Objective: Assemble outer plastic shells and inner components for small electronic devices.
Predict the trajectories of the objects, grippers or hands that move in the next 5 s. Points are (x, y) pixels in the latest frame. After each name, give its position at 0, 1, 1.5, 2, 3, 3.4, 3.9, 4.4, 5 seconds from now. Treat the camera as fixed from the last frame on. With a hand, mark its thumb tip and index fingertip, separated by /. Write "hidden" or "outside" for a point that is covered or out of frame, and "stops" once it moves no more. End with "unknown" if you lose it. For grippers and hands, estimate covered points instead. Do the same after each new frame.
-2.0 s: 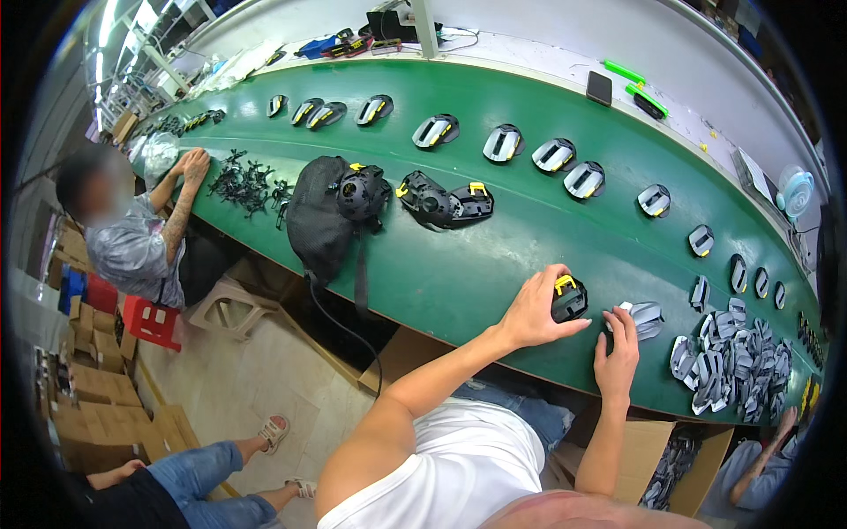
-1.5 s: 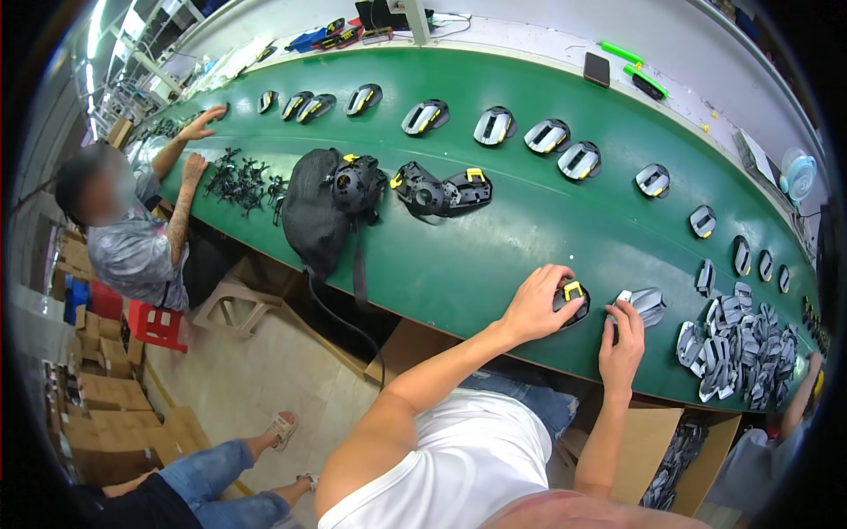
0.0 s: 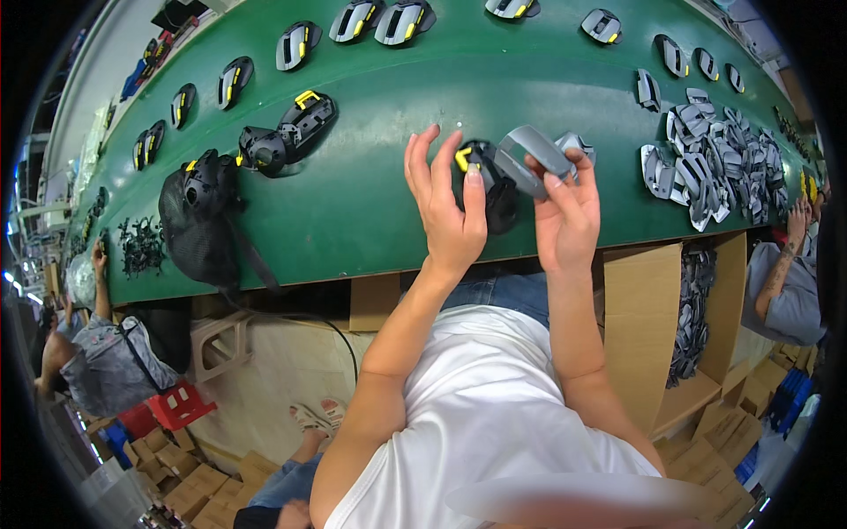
black mouse chassis with yellow buttons: (490, 185) (490, 185) (490, 185) (490, 185) (490, 185) (490, 185) (490, 185) (515, 201) (521, 223)
gray slotted mouse shell: (532, 160) (548, 278) (545, 255) (546, 259) (563, 249) (558, 244) (554, 223) (557, 212) (539, 221)
left hand: (473, 167)/(458, 138) (542, 232)/(538, 252) (531, 221)/(535, 234) (538, 230)/(538, 246) (556, 211)/(555, 230) (556, 218)/(555, 228) (511, 176)/(474, 142) (535, 238)/(515, 157) (537, 227)/(534, 184)
right hand: (554, 179)/(567, 149) (569, 230)/(552, 257) (566, 227)/(551, 247) (564, 238)/(554, 256) (591, 224)/(569, 247) (581, 212)/(564, 240) (576, 222)/(569, 206) (577, 220)/(584, 186) (556, 221)/(563, 186)

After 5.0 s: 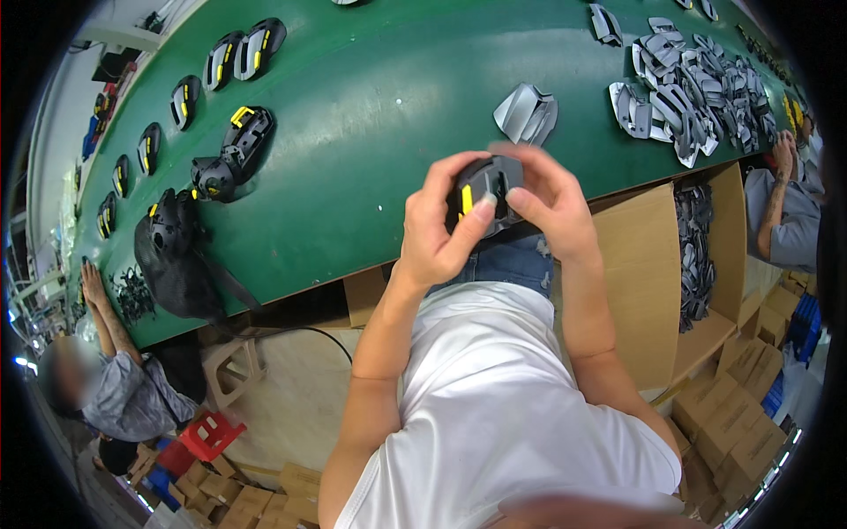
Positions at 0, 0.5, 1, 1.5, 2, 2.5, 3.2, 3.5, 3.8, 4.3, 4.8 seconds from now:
black mouse chassis with yellow buttons: (474, 196) (496, 221) (489, 208) (506, 190) (511, 189) (513, 167) (521, 184) (523, 181) (533, 181) (533, 172) (521, 172)
gray slotted mouse shell: (491, 192) (506, 214) (498, 199) (519, 173) (520, 182) hidden hidden hidden hidden hidden hidden
left hand: (488, 200)/(477, 153) (504, 221)/(495, 186) (478, 174)/(480, 166) (506, 181)/(489, 167) (491, 173)/(493, 135) (484, 155)/(492, 135) (483, 174)/(460, 135) (487, 167)/(482, 140) (506, 155)/(515, 152) (504, 159)/(510, 154) (490, 163)/(472, 129)
right hand: (510, 188)/(513, 147) (523, 230)/(525, 195) (510, 240)/(513, 171) (533, 207)/(529, 155) (522, 215)/(533, 176) (556, 205)/(550, 140) (551, 194)/(524, 163) (550, 198)/(538, 182) (561, 191)/(555, 180) (559, 184)/(544, 161) (537, 187)/(541, 169)

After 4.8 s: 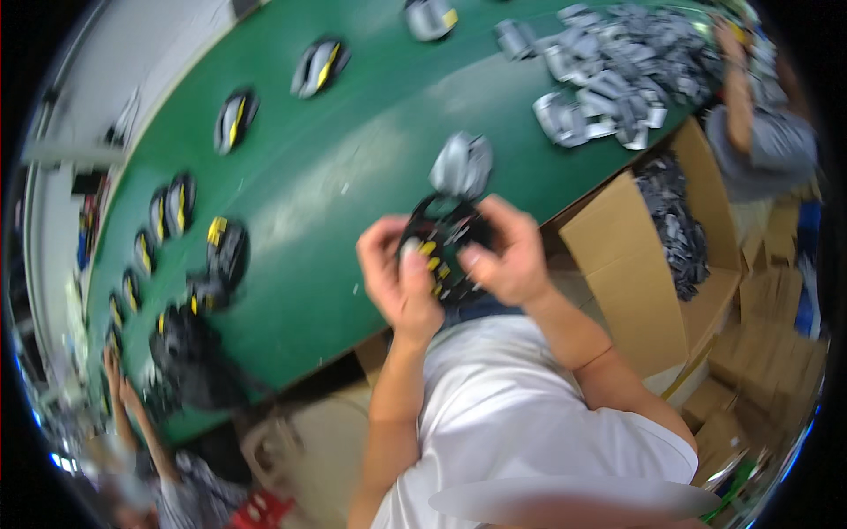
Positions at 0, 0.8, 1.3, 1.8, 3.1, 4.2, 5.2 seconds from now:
black mouse chassis with yellow buttons: (446, 246) (405, 228) (416, 228) (414, 226) (408, 244) (363, 205) (281, 82)
gray slotted mouse shell: hidden hidden hidden hidden (420, 234) (376, 196) (280, 70)
left hand: (415, 249)/(395, 220) (367, 227)/(377, 216) (376, 227)/(389, 223) (378, 231)/(390, 225) (381, 249)/(380, 214) (361, 208)/(347, 186) (305, 121)/(287, 103)
right hand: (467, 253)/(468, 232) (408, 239)/(417, 217) (416, 236)/(424, 216) (419, 226)/(424, 204) (426, 247)/(406, 199) (438, 226)/(437, 177) (479, 205)/(477, 186)

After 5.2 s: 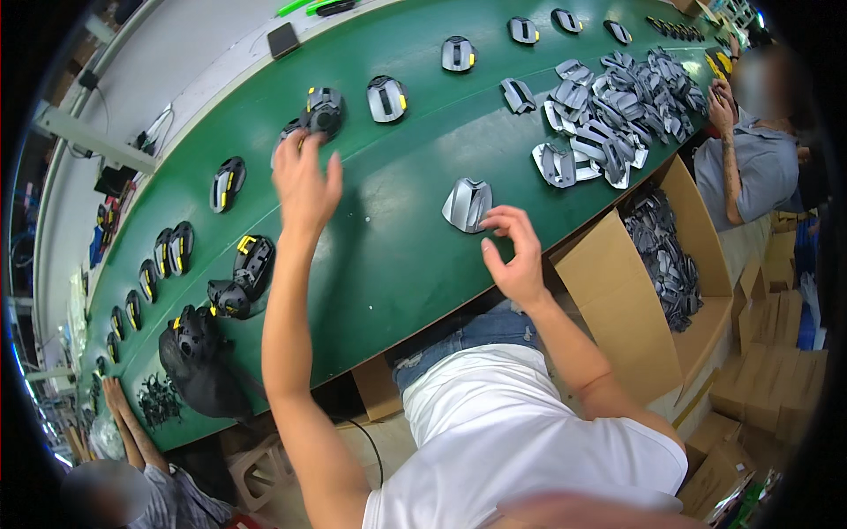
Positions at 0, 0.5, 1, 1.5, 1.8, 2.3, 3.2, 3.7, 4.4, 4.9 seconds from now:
gray slotted mouse shell: (467, 205) (470, 203) (436, 249) (427, 292) (430, 292) (467, 319) (461, 297) (469, 292) (463, 285) (461, 264)
left hand: (336, 157)/(320, 139) (265, 288)/(231, 271) (413, 265)/(417, 251) (411, 273)/(417, 284) (414, 260)/(426, 277) (452, 286)/(459, 306) (452, 265)/(456, 289) (447, 271)/(459, 281) (444, 262)/(455, 274) (312, 243)/(286, 236)
right hand: (492, 242)/(491, 225) (473, 220)/(481, 172) (454, 263)/(459, 249) (429, 276)/(438, 284) (431, 263)/(440, 277) (484, 279)/(482, 304) (466, 280)/(469, 293) (481, 261)/(479, 288) (474, 255)/(472, 282) (482, 237)/(473, 248)

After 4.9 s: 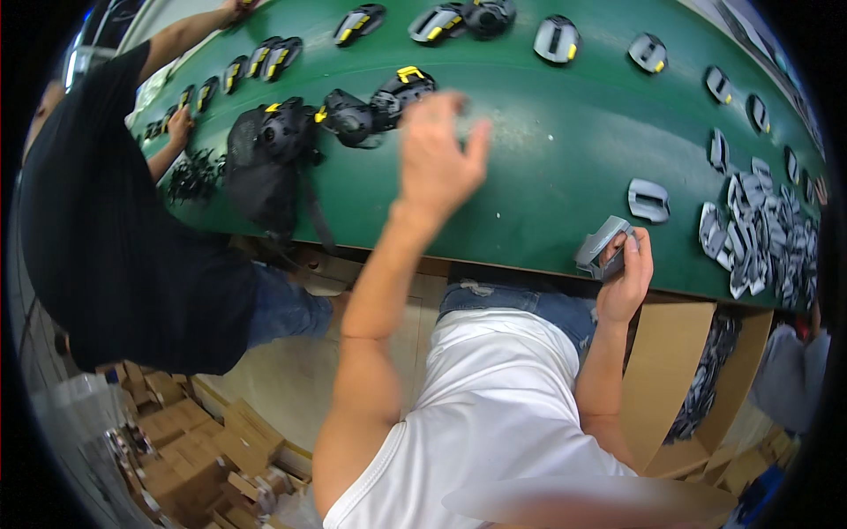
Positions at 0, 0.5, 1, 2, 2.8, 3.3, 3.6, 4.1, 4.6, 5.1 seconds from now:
gray slotted mouse shell: (603, 247) (584, 226) (639, 219) (593, 224) (602, 224) (581, 213) (595, 226) hidden hidden hidden
black mouse chassis with yellow buttons: (404, 94) (471, 109) (560, 200) (579, 229) (590, 229) (569, 232) (583, 239) (595, 236) (601, 240) (605, 243)
left hand: (487, 124)/(464, 99) (483, 139)/(443, 96) (578, 209)/(566, 172) (590, 235)/(578, 210) (604, 217)/(586, 212) (580, 231)/(577, 199) (593, 247)/(595, 213) (582, 223)/(586, 213) (582, 214)/(588, 215) (591, 228)/(579, 182)
right hand: (637, 239)/(621, 241) (605, 218)/(599, 216) (651, 232)/(657, 206) (603, 233)/(596, 207) (595, 250)/(607, 213) (591, 241)/(586, 204) (601, 255)/(604, 219) (619, 271)/(655, 217) (611, 262)/(604, 241) (615, 266)/(611, 247)

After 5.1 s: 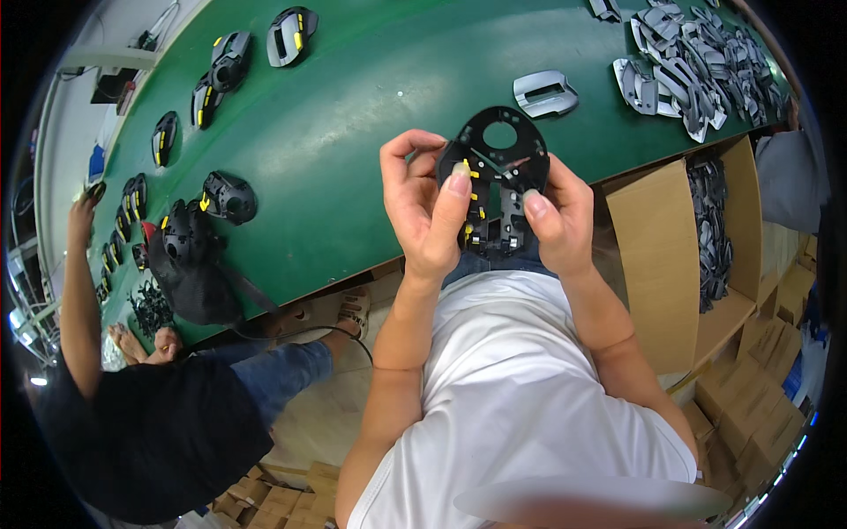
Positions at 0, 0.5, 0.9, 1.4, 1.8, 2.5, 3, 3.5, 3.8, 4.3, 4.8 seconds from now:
black mouse chassis with yellow buttons: (495, 181) (504, 187) (518, 198) (511, 218) (519, 198) (507, 150) (503, 155) (518, 141) (527, 130) (525, 128) (559, 146)
left hand: (468, 176)/(434, 132) (484, 191)/(444, 157) (494, 206)/(455, 160) (485, 221)/(453, 180) (503, 207)/(476, 172) (470, 153)/(468, 157) (470, 158)/(455, 156) (485, 143)/(473, 146) (504, 130)/(489, 138) (499, 114)/(494, 134) (551, 136)/(522, 145)
right hand: (526, 198)/(517, 174) (512, 194)/(506, 168) (514, 205)/(507, 170) (518, 221)/(520, 198) (514, 207)/(516, 151) (519, 142)/(504, 109) (506, 145)/(497, 127) (517, 131)/(508, 109) (535, 117)/(523, 98) (533, 120)/(523, 99) (545, 137)/(541, 109)

